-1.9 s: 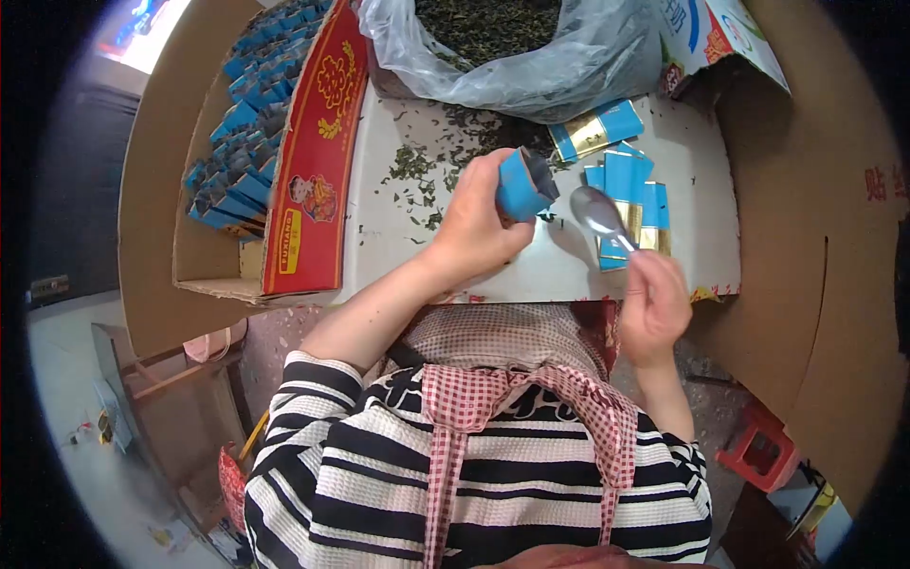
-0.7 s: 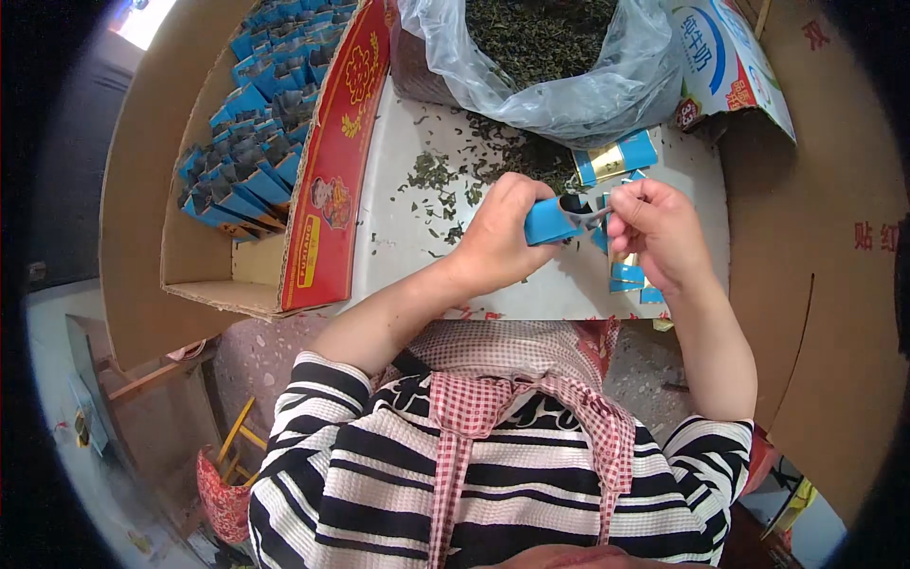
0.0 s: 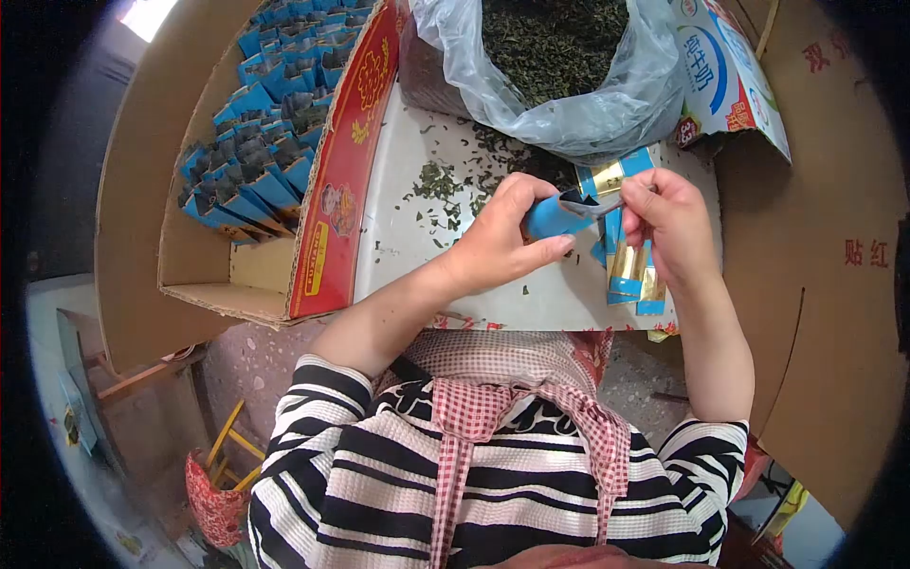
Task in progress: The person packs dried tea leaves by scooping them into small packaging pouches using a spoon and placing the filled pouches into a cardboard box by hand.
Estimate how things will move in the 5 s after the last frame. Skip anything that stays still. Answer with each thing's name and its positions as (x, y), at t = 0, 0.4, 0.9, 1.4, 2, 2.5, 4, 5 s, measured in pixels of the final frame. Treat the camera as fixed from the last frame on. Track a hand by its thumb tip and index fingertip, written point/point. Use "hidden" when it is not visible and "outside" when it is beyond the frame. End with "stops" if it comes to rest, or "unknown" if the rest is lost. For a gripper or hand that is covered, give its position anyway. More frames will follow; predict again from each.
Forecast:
metal spoon: (603, 208) (605, 195) (584, 83) (550, 65) (576, 57) (615, 182) (543, 78) (608, 147)
blue and gold pouch: (552, 218) (531, 200) (527, 191) (526, 185) (520, 178) (520, 184) (530, 192) (531, 201)
left hand: (565, 247)/(553, 201) (551, 228)/(534, 179) (540, 214)/(522, 169) (538, 209)/(519, 164) (533, 203)/(511, 158) (532, 205)/(513, 159) (539, 218)/(524, 165) (541, 226)/(533, 180)
right hand: (625, 180)/(626, 195) (662, 168)/(662, 178) (599, 82)/(595, 78) (555, 53)/(554, 53) (602, 64)/(598, 58) (651, 191)/(646, 185) (545, 65)/(543, 66) (645, 163)/(637, 155)

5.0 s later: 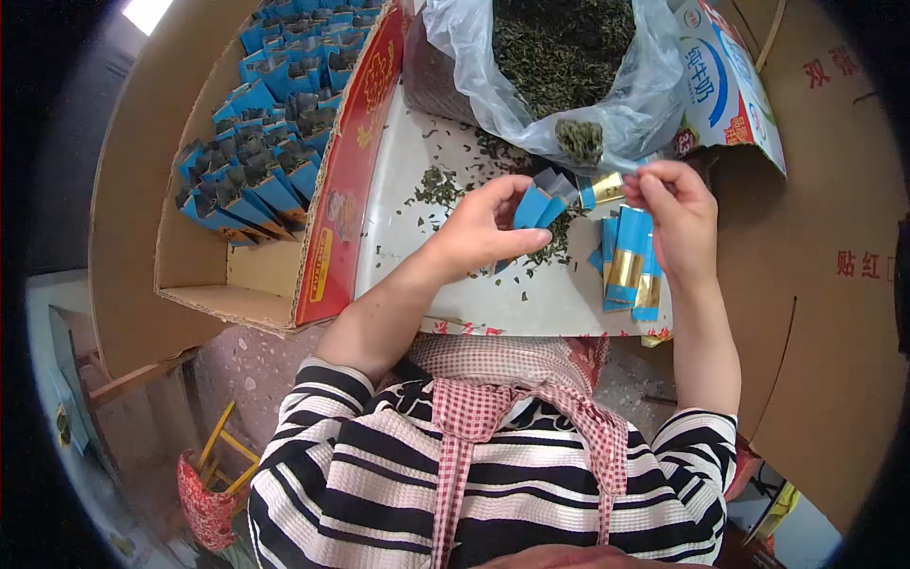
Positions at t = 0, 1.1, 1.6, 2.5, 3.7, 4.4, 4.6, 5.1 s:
metal spoon: (611, 159) (584, 206) (588, 213) (611, 223) (587, 264) (593, 274) (633, 267) (670, 290)
blue and gold pouch: (535, 211) (535, 211) (533, 212) (535, 213) (150, 262) (199, 237) (216, 245) (216, 245)
left hand: (545, 236)/(537, 190) (543, 241)/(537, 183) (544, 241)/(539, 185) (545, 242)/(542, 184) (171, 249)/(134, 222) (214, 230)/(171, 209) (230, 250)/(179, 221) (596, 302)/(594, 274)
right hand: (647, 177)/(640, 168) (625, 261)/(615, 234) (630, 270)/(626, 246) (644, 291)/(642, 268) (611, 287)/(609, 278) (614, 299)/(614, 292) (648, 299)/(649, 291) (674, 310)/(676, 304)

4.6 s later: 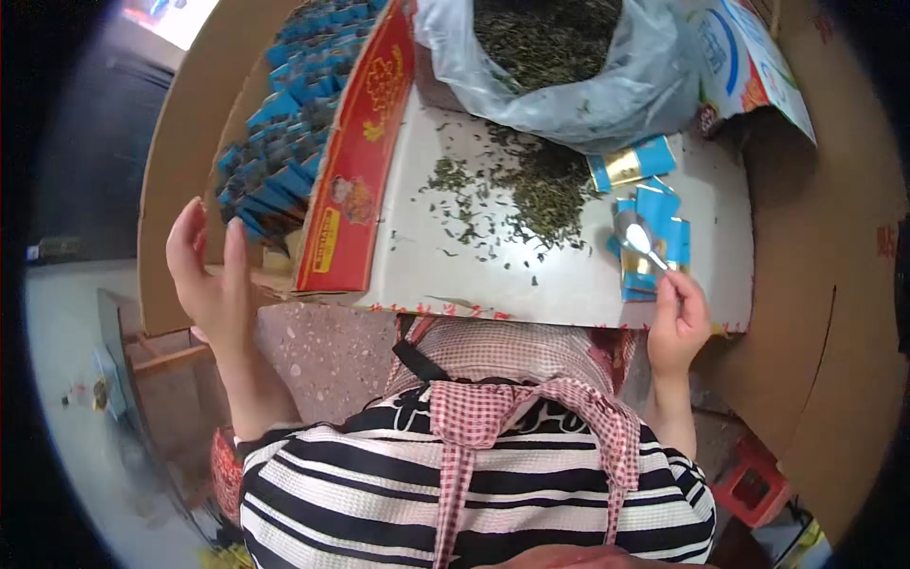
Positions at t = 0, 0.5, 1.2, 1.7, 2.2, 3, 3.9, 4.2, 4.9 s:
metal spoon: (647, 249) (692, 277) (646, 271) (649, 258) (633, 241) (586, 230) (577, 62) (564, 53) (540, 36)
blue and gold pouch: (650, 242) (650, 242) (622, 209) (553, 195) (548, 205) (554, 225) (522, 179) (521, 178) (516, 174)
left hand: (245, 223)/(206, 201) (604, 286)/(605, 257) (641, 260)/(615, 215) (547, 229)/(537, 175) (529, 230)/(523, 173) (553, 237)/(562, 200) (539, 187)/(515, 154) (536, 186)/(514, 152) (537, 187)/(512, 146)
right hand: (664, 285)/(666, 276) (697, 300)/(699, 293) (640, 313)/(648, 301) (656, 300)/(664, 290) (645, 291)/(647, 274) (611, 207)/(611, 217) (590, 61)/(595, 57) (540, 64)/(546, 62) (551, 38)/(549, 34)

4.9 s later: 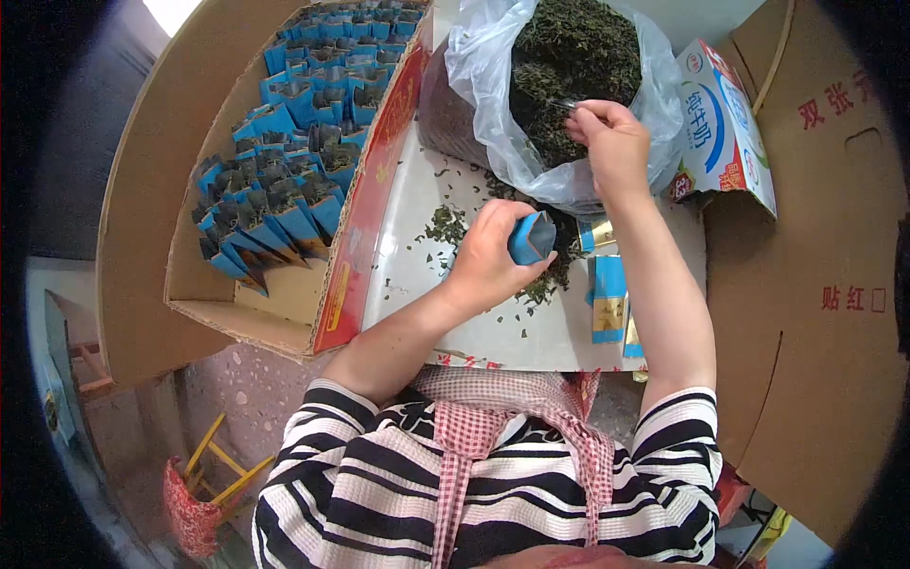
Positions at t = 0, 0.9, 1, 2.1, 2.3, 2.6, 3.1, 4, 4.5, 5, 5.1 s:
metal spoon: (566, 105) (604, 245) (604, 244) (588, 252) (581, 256) (625, 170) (564, 119) (615, 211) (609, 228) (594, 240) (601, 240)
right hand: (577, 110)/(574, 105) (636, 253)/(630, 245) (634, 253)/(630, 245) (615, 282)/(606, 270) (614, 292)/(600, 275) (661, 188)/(654, 180) (570, 108)/(569, 105) (649, 218)/(644, 209) (641, 236)/(636, 232) (618, 287)/(616, 263) (624, 292)/(626, 266)

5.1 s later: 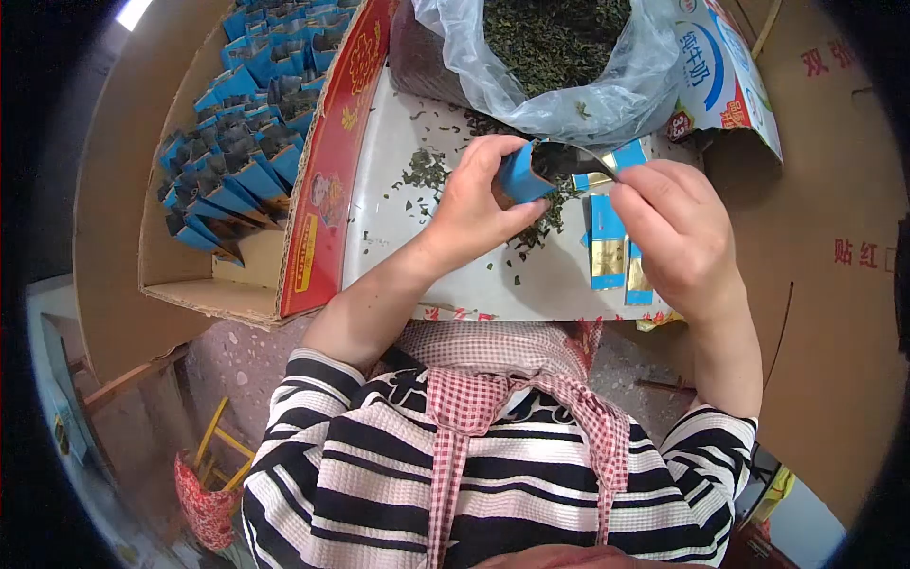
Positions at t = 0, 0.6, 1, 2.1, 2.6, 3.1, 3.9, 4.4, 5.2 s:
metal spoon: (597, 165) (643, 197) (580, 268) (564, 270) (567, 277) (570, 278) (613, 281) (620, 270) (633, 250)
blue and gold pouch: (522, 175) (525, 179) (525, 173) (187, 242) (260, 185) (268, 199) stops
blue and gold pouch: (607, 245) (607, 245) (607, 245) (607, 245) (607, 245) (607, 245) (597, 254) (594, 258) (559, 226)
left hand: (538, 203)/(524, 146) (539, 207)/(531, 147) (535, 201)/(522, 144) (241, 219)/(190, 188) (288, 192)/(256, 184) (254, 201)/(221, 169) (589, 265)/(570, 244) (582, 266)/(562, 246) (550, 247)/(553, 185)
right hand: (628, 226)/(628, 195) (668, 240)/(675, 229) (606, 284)/(605, 278) (584, 282)/(583, 276) (587, 288)/(587, 284) (592, 294)/(592, 287) (625, 301)/(628, 296) (625, 301)/(628, 286) (639, 284)/(647, 276)

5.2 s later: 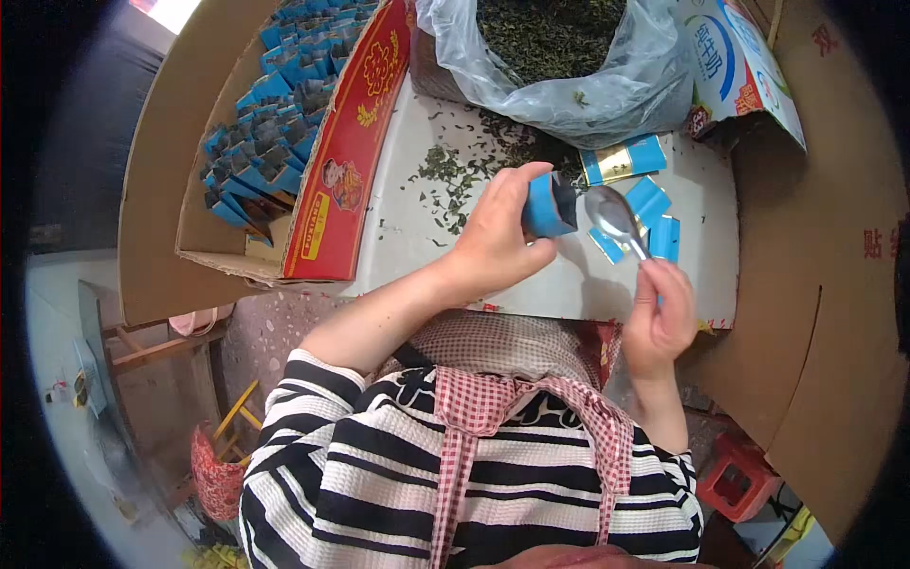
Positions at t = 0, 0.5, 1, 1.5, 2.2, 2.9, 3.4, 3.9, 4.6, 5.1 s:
metal spoon: (631, 236) (582, 210) (578, 177) (594, 67) (574, 65) (580, 61) (602, 141) (583, 131) (555, 149) (570, 69)
blue and gold pouch: (545, 206) (536, 195) (537, 183) (524, 170) (520, 166) (508, 153) (518, 173) (517, 173) (516, 169) (520, 166)
left hand: (545, 233)/(544, 169) (532, 218)/(531, 148) (545, 199)/(531, 160) (536, 186)/(516, 150) (533, 188)/(511, 148) (526, 180)/(500, 138) (536, 212)/(533, 174) (540, 213)/(531, 165) (537, 202)/(515, 143) (538, 202)/(515, 146)
right hand: (640, 275)/(646, 264) (612, 268)/(602, 237) (600, 153)/(603, 166) (612, 47)/(613, 56) (580, 53)/(583, 55) (605, 62)/(601, 62) (630, 145)/(627, 141) (630, 151)/(612, 136) (604, 186)/(587, 163) (587, 64)/(587, 59)

